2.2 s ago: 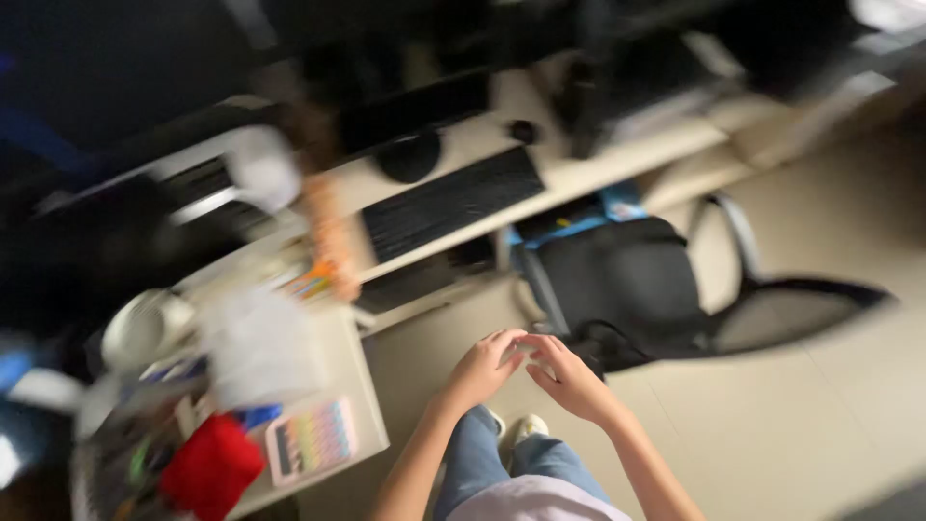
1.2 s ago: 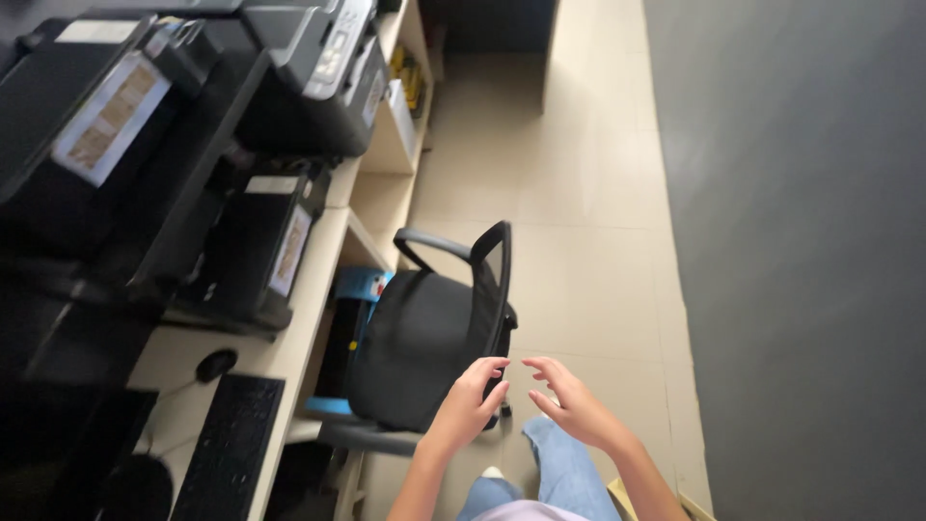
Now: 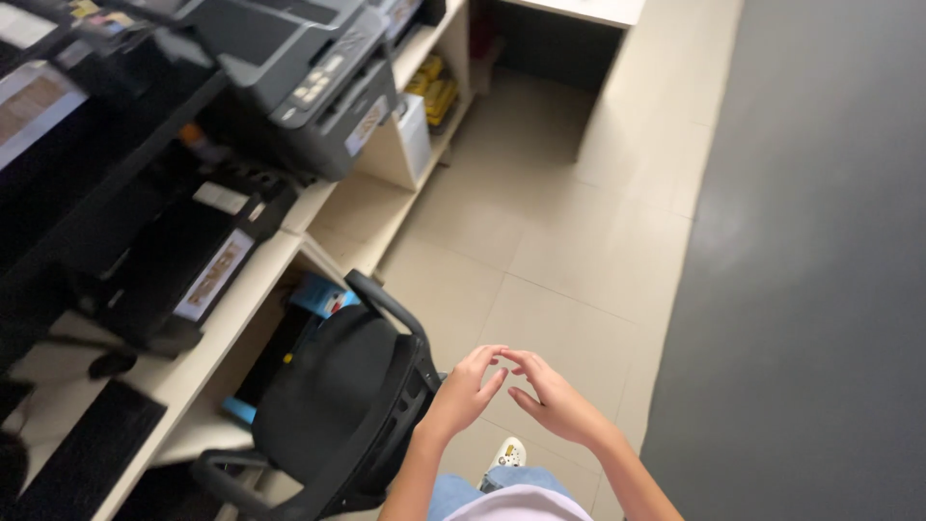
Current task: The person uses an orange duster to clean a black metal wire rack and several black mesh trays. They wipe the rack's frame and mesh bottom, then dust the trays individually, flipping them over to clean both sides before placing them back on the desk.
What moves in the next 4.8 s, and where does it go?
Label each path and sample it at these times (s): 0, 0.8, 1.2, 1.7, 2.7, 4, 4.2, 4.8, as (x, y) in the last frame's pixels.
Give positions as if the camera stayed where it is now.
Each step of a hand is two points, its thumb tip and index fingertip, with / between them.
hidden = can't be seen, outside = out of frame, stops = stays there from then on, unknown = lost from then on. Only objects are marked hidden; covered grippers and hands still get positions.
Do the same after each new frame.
orange fluffy duster: outside outside outside outside (64, 426) (384, 322) (523, 298) (682, 253)
left hand: (505, 371)/(506, 351) (357, 365)/(353, 343) (265, 424)/(252, 405) (256, 470)/(247, 462) (187, 443)/(184, 435) (462, 414)/(462, 394) (524, 401)/(529, 388) (624, 320)/(625, 307)
right hand: (511, 392)/(501, 353) (365, 386)/(346, 348) (271, 441)/(241, 412) (255, 471)/(226, 470) (197, 433)/(207, 431) (458, 376)/(448, 355) (534, 373)/(522, 350) (647, 343)/(637, 320)

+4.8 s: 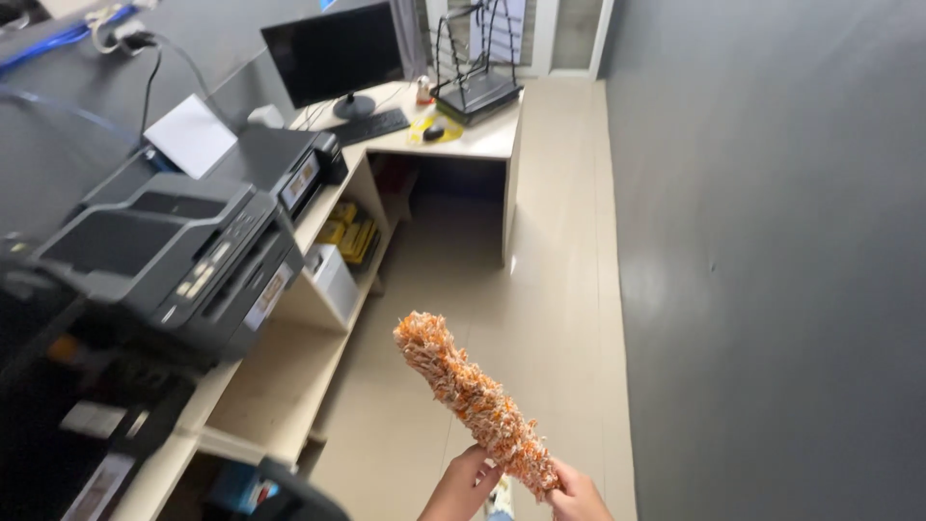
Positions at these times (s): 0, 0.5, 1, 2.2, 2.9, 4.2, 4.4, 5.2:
orange fluffy duster: (482, 408) (547, 249) (581, 125) outside outside outside outside outside
left hand: (501, 468)/(502, 451) (537, 312)/(533, 309) (562, 196)/(560, 195) (510, 39)/(495, 41) (479, 26)/(476, 27) (473, 14)/(456, 16) (462, 34)/(449, 41) (460, 28)/(451, 28)
right hand: (548, 483)/(533, 455) (561, 352)/(565, 339) (586, 236)/(590, 235) (572, 77)/(570, 82) (549, 53)/(544, 54) (530, 59)/(524, 57) (533, 62)/(526, 54) (543, 43)/(539, 43)

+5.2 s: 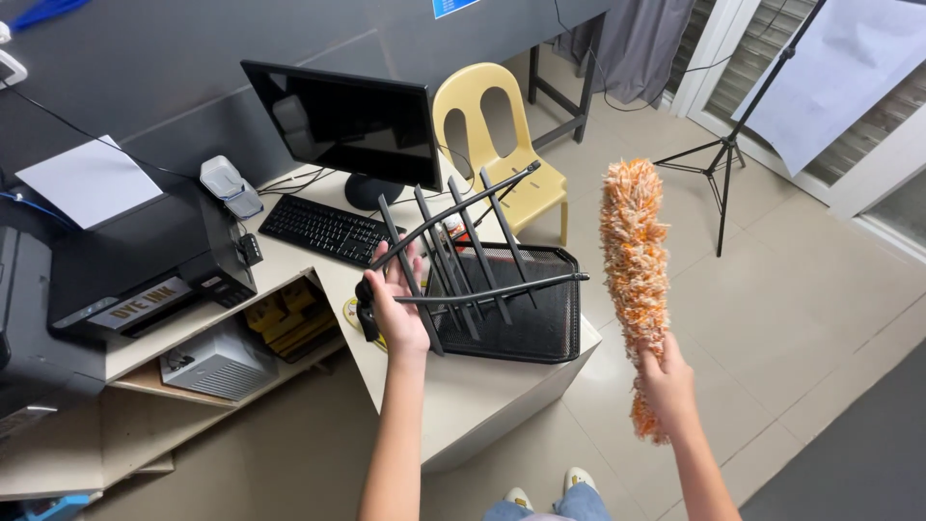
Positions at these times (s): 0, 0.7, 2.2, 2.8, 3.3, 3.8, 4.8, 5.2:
orange fluffy duster: (639, 297) (650, 319) (465, 395) (462, 399) (431, 370) (471, 346) (438, 399) (474, 339)
black metal wire rack: (463, 258) (512, 266) (458, 289) (417, 250) (376, 252) (388, 277) (455, 271) (459, 279)
left hand: (363, 273)/(385, 242) (484, 266)/(494, 271) (364, 328)/(349, 316) (325, 332)/(311, 322) (273, 358)/(267, 351) (298, 386)/(291, 384) (336, 392)/(329, 387) (358, 398)/(340, 400)
right hand: (646, 349)/(649, 333) (653, 369)/(650, 355) (517, 427)/(507, 435) (521, 447)/(507, 442) (505, 394)/(483, 393) (521, 376)/(503, 371) (519, 434)/(500, 415) (520, 363)/(515, 354)

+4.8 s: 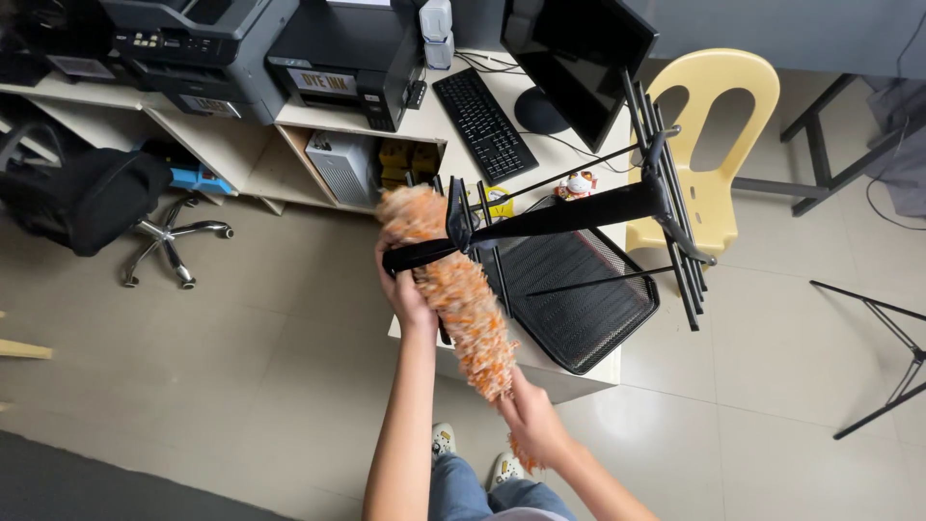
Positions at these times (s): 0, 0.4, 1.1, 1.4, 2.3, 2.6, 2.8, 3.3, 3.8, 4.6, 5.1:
orange fluffy duster: (463, 316) (528, 300) (517, 286) (520, 355) (484, 324) (507, 305) (488, 270) (499, 320) (478, 281) (546, 282) (494, 318)
black metal wire rack: (557, 232) (553, 238) (549, 249) (526, 205) (497, 193) (501, 195) (520, 223) (492, 192) (527, 228) (518, 246) (510, 240)
left hand: (399, 247)/(398, 240) (409, 261)/(397, 253) (412, 258)/(398, 250) (393, 224)/(377, 214) (365, 211)/(352, 204) (371, 218)/(358, 210) (387, 229)/(376, 218) (370, 223)/(353, 214) (406, 241)/(391, 233) (410, 256)/(399, 251) (410, 263)/(398, 259)
right hand: (499, 393)/(497, 368) (549, 349)/(550, 339) (534, 332)/(527, 322) (543, 413)/(537, 393) (520, 373)/(507, 362) (533, 362)/(522, 351) (510, 320)/(508, 305) (531, 391)/(526, 378) (502, 335)/(508, 324) (548, 333)/(555, 319) (518, 380)/(522, 361)

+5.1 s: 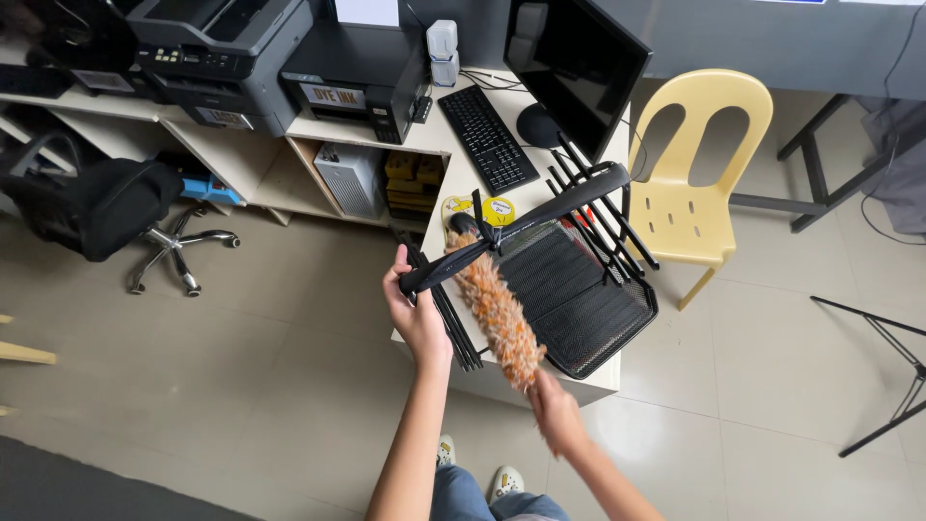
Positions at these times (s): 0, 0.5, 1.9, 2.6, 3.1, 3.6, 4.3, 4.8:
orange fluffy duster: (505, 327) (541, 305) (561, 275) (604, 274) (575, 315) (571, 310) (574, 284) (568, 321)
black metal wire rack: (521, 249) (529, 258) (549, 247) (558, 222) (561, 225) (565, 231) (572, 250) (581, 253)
left hand: (422, 273)/(411, 269) (426, 280)/(415, 272) (536, 311)/(495, 256) (522, 297)/(533, 288) (535, 283)/(548, 271) (535, 294)/(545, 284) (533, 318)/(546, 304) (539, 319)/(555, 302)
right hand: (530, 390)/(534, 371) (558, 359)/(559, 349) (595, 318)/(581, 306) (628, 321)/(621, 310) (591, 350)/(599, 347) (586, 361)/(592, 350) (588, 339)/(597, 321) (574, 385)/(583, 380)

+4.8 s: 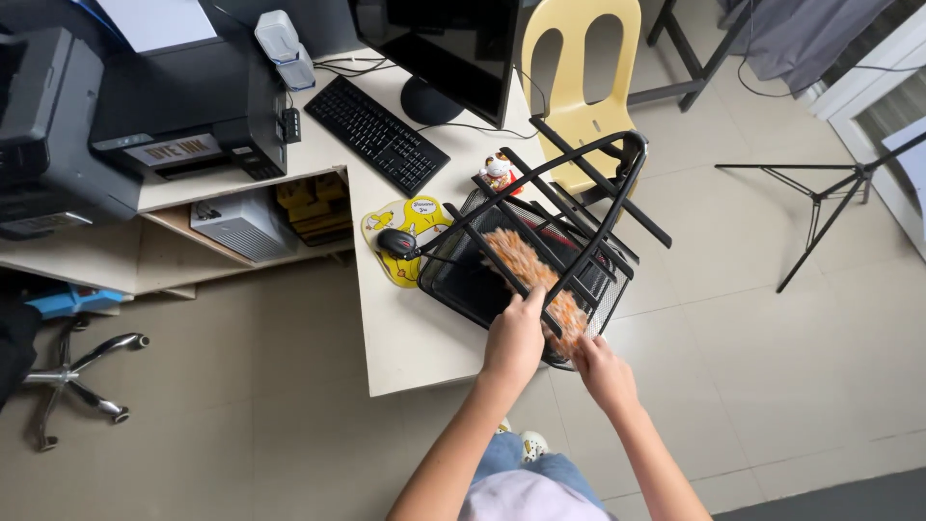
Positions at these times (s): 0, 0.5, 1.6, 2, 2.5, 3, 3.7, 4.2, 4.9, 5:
orange fluffy duster: (546, 292) (581, 351) (571, 286) (642, 335) (588, 247) (607, 260) (568, 298) (666, 277) (589, 230) (577, 259)
black metal wire rack: (547, 232) (539, 238) (539, 236) (552, 224) (545, 232) (543, 229) (552, 228) (536, 261) (518, 255) (523, 249)
left hand: (529, 314)/(538, 291) (520, 325)/(528, 299) (522, 310)/(523, 298) (539, 296)/(542, 284) (541, 302)/(540, 293) (528, 308)/(527, 296) (541, 311)/(543, 298) (507, 353)/(518, 323) (472, 373)/(479, 348) (473, 371)/(480, 353)
right hand: (574, 353)/(580, 345) (622, 413)/(623, 392) (604, 332)/(606, 314) (691, 379)/(686, 360) (627, 283)/(624, 272) (655, 296)/(649, 285) (619, 331)/(614, 316) (700, 312)/(687, 310) (624, 265)/(616, 268) (605, 287)/(593, 290)

